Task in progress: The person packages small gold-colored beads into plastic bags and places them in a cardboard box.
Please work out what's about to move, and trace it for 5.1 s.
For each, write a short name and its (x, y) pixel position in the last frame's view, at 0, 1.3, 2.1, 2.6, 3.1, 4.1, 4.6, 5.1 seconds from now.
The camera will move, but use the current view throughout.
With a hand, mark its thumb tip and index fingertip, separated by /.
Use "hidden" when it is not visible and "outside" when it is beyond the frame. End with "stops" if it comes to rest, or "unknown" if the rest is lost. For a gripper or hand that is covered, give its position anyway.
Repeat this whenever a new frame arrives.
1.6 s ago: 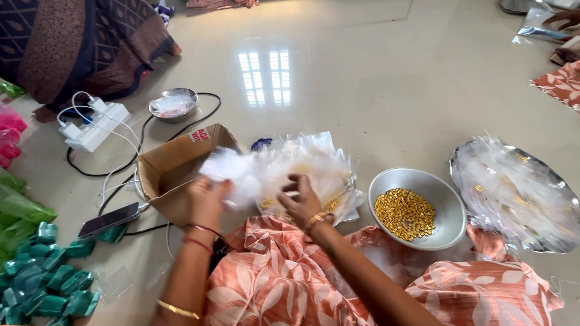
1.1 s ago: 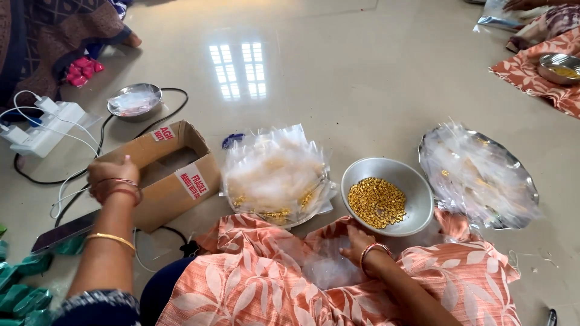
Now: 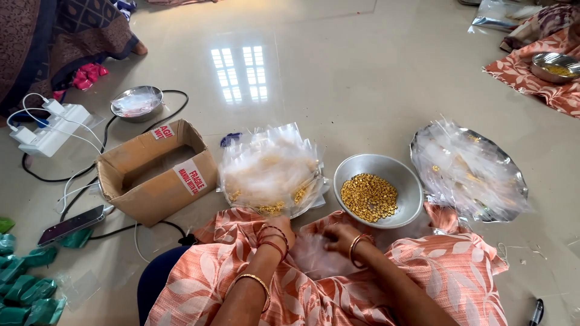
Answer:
bunch of clear plastic bags: (317, 254) (329, 231) (342, 210) (330, 228) (327, 233) (324, 227) (311, 217) (313, 221)
left hand: (292, 233)/(287, 230) (314, 228)/(311, 232) (302, 235)/(297, 236) (308, 232)/(303, 235) (320, 240)/(316, 223) (302, 219)/(307, 216) (300, 209)/(302, 211) (311, 213)/(315, 216)
right hand: (326, 251)/(322, 238) (334, 212)/(332, 206) (351, 201)/(348, 200) (337, 212)/(334, 206) (330, 217)/(331, 214) (333, 220)/(324, 200) (330, 231)/(325, 217) (323, 213)/(324, 205)

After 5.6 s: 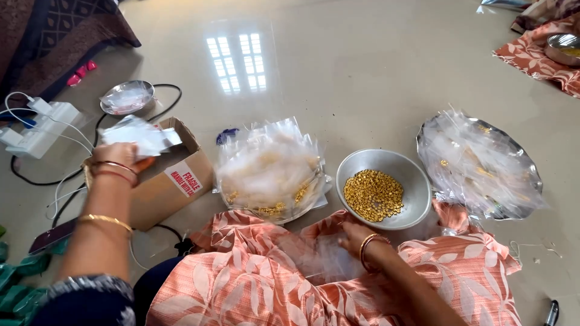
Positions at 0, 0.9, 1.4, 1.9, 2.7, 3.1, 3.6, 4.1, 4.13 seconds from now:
bunch of clear plastic bags: hidden (317, 252) (324, 249) (322, 241) (318, 228) (318, 222) (327, 210) (332, 203) (334, 202)
left hand: (139, 143)/(134, 140) (296, 234)/(290, 235) (295, 229)/(286, 231) (293, 227)/(286, 230) (299, 217)/(297, 223) (293, 215)/(295, 218) (292, 224)/(288, 210) (311, 229)/(313, 230) (308, 228)/(311, 230)
right hand: (337, 238)/(340, 228) (324, 266)/(338, 208) (318, 247)/(340, 214) (330, 244)/(329, 235) (326, 219)/(321, 217) (329, 213)/(323, 211) (338, 202)/(333, 193) (344, 198)/(345, 184) (345, 198)/(347, 183)

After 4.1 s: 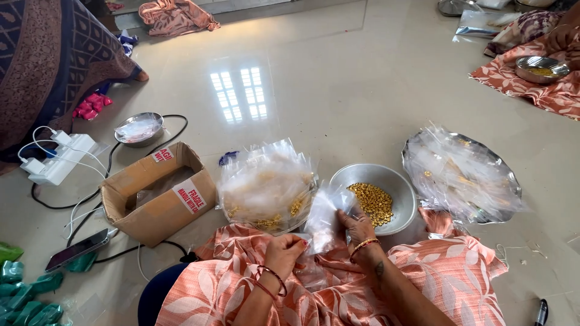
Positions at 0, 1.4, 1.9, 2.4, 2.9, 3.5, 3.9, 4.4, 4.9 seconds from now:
bunch of clear plastic bags: (328, 216) (341, 206) (320, 229) (320, 227) (329, 220) (313, 238) (306, 238) (291, 219) (303, 227)
left hand: (305, 242)/(308, 244) (283, 230)/(278, 238) (286, 228)/(278, 237) (298, 237)/(291, 241) (300, 251)/(290, 251) (297, 233)/(297, 238) (285, 227)/(284, 233) (274, 228)/(278, 230) (281, 230)/(284, 234)
right hand: (338, 211)/(340, 198) (354, 202)/(353, 195) (328, 221)/(320, 211) (326, 221)/(320, 217) (333, 217)/(327, 209) (319, 228)/(316, 221) (323, 225)/(318, 219) (345, 204)/(340, 203) (335, 220)/(327, 209)

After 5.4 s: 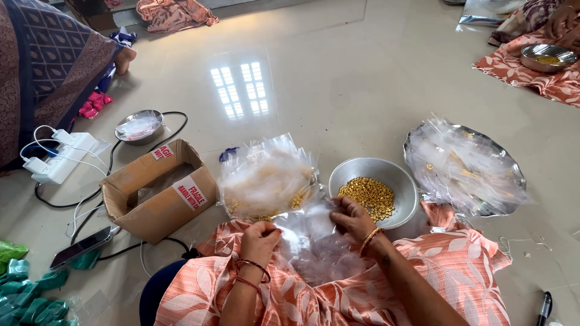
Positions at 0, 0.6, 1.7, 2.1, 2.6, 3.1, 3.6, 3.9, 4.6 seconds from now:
bunch of clear plastic bags: (306, 226) (315, 225) (312, 223) (307, 223) (313, 241) (316, 251) (170, 163) hidden hidden
bunch of clear plastic bags: hidden hidden hidden hidden hidden hidden (326, 251) (326, 251) (315, 258)
left hand: (280, 230)/(279, 231) (303, 233)/(302, 236) (305, 233)/(304, 237) (295, 230)/(294, 236) (297, 233)/(297, 237) (308, 235)/(305, 241) (163, 166)/(162, 169) (145, 170)/(133, 178) (255, 232)/(264, 219)
right hand: (330, 216)/(327, 205) (332, 214)/(331, 197) (326, 215)/(332, 200) (354, 199)/(359, 187) (321, 224)/(318, 209) (314, 232)/(314, 227) (337, 208)/(332, 206) (340, 210)/(335, 209) (318, 260)/(325, 245)

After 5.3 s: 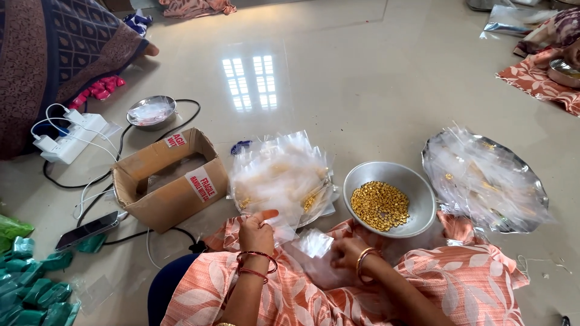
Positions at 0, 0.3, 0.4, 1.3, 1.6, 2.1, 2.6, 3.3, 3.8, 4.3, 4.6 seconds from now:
bunch of clear plastic bags: (317, 254) (324, 256) (325, 256) (320, 236) (323, 241) (332, 229) (332, 223) (190, 152) hidden hidden hidden
few clear plastic pouches: (281, 226) (281, 223) (281, 224) hidden hidden (300, 241) (301, 234) hidden hidden (285, 229) (288, 223)
left hand: (266, 227)/(274, 213) (263, 225)/(271, 210) (263, 225)/(271, 209) (310, 228)/(307, 232) (307, 226)/(307, 233) (297, 221)/(299, 223) (293, 217)/(296, 220) (295, 217)/(299, 221) (278, 214)/(282, 213) (265, 229)/(270, 220) (274, 224)/(278, 218)
right hand: (336, 269)/(334, 259) (332, 255)/(337, 253) (334, 259)/(336, 258) (335, 222)/(328, 224) (330, 228)/(327, 227) (344, 218)/(342, 217) (346, 212)/(347, 214) (207, 146)/(212, 145) (227, 139)/(224, 146) (316, 258)/(317, 238) (348, 230)/(344, 229)

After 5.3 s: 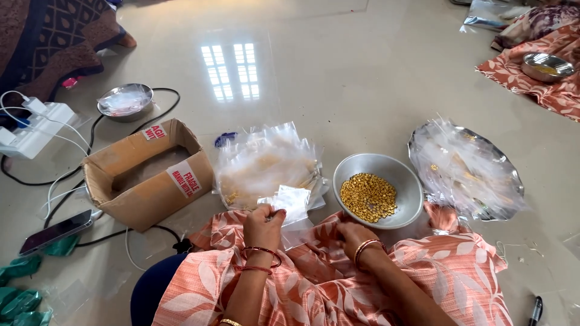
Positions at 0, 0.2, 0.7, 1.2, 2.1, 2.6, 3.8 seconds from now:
steel bowl of gold beads: (378, 190) (378, 190) (378, 186) (377, 168) stops
loose clear plastic bags: hidden hidden hidden hidden hidden (353, 226) (314, 246)
right hand: (334, 252)/(340, 242) (315, 272)/(312, 265) (368, 239)/(372, 234) (363, 214)/(398, 204) (374, 207)/(389, 204) (364, 215)/(382, 211) (357, 221)/(374, 215)

